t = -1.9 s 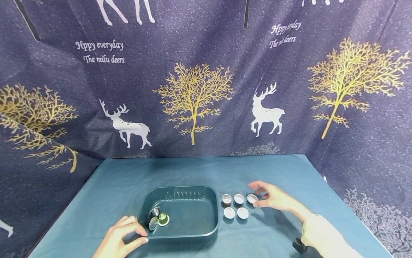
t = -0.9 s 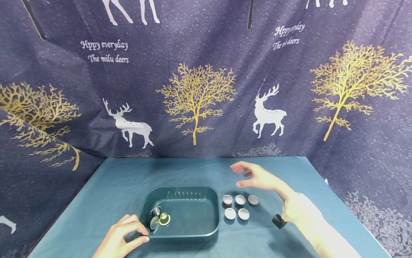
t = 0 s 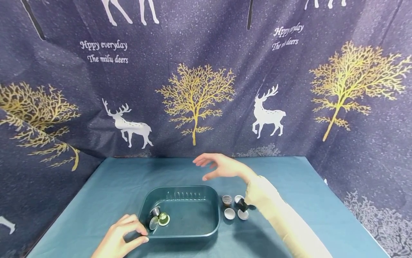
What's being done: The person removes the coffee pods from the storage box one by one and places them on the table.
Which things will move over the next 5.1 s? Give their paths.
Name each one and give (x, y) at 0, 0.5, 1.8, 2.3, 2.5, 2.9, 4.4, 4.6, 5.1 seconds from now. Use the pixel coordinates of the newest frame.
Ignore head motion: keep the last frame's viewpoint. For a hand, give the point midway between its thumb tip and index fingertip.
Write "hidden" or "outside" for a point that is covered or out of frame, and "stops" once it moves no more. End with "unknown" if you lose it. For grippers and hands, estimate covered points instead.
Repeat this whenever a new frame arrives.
green-gold coffee pod: (164, 219) (164, 219) (163, 220) (165, 220) (165, 219) (162, 209) (181, 194) (183, 199) (193, 202)
right hand: (196, 172) (176, 181) (161, 223) (162, 224) (161, 222) (160, 212) (176, 195) (179, 200) (190, 203)

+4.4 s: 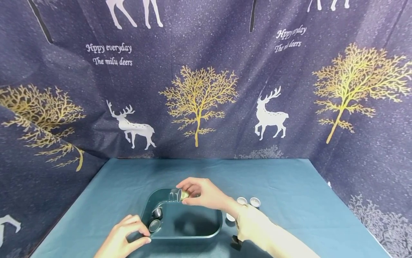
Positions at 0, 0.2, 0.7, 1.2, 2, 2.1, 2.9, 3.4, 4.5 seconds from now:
green-gold coffee pod: (183, 195) (186, 200) (195, 203) (209, 206) (240, 209) (242, 209) (257, 211) (260, 213) (259, 216)
right hand: (178, 196) (181, 201) (192, 204) (207, 208) (239, 210) (241, 210) (255, 213) (258, 216) (258, 218)

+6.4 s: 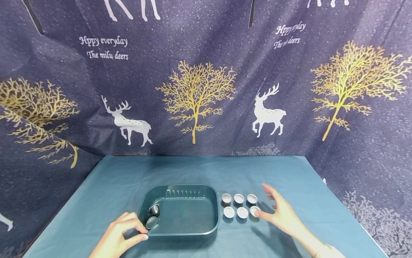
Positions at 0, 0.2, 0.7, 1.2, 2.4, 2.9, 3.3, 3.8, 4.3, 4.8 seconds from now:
right hand: (258, 198) (254, 197) (242, 190) (221, 183) (170, 180) (155, 190) (151, 202) (153, 213) stops

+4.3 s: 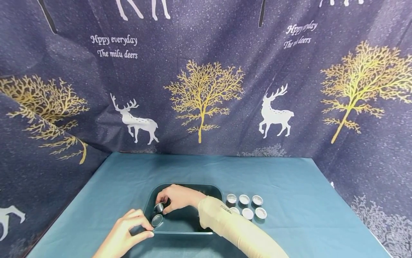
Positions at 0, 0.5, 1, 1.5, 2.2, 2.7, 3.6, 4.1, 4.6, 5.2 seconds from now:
dark metallic coffee pod: (159, 208) (159, 204) (162, 196) (164, 194) (173, 189) (181, 185) (194, 186) (205, 188) (223, 190) (236, 193)
right hand: (159, 211) (159, 208) (160, 200) (160, 198) (169, 195) (177, 190) (190, 189) (201, 191) (219, 192) (232, 195)

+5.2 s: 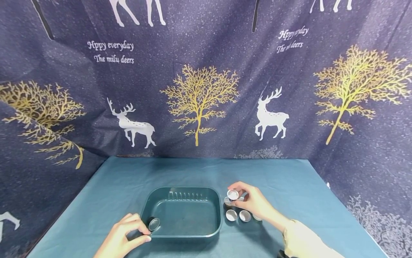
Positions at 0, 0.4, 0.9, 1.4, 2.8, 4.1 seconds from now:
dark metallic coffee pod: (233, 195) (244, 194) (258, 194) (267, 196) (268, 203) (268, 204)
right hand: (229, 197) (241, 196) (254, 195) (264, 197) (265, 205) (265, 206)

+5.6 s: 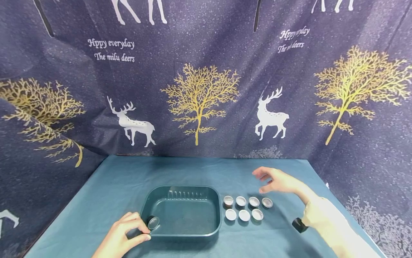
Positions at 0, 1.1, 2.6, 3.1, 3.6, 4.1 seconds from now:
right hand: (255, 183) (220, 174) (161, 201) (153, 212) (151, 223) (151, 223)

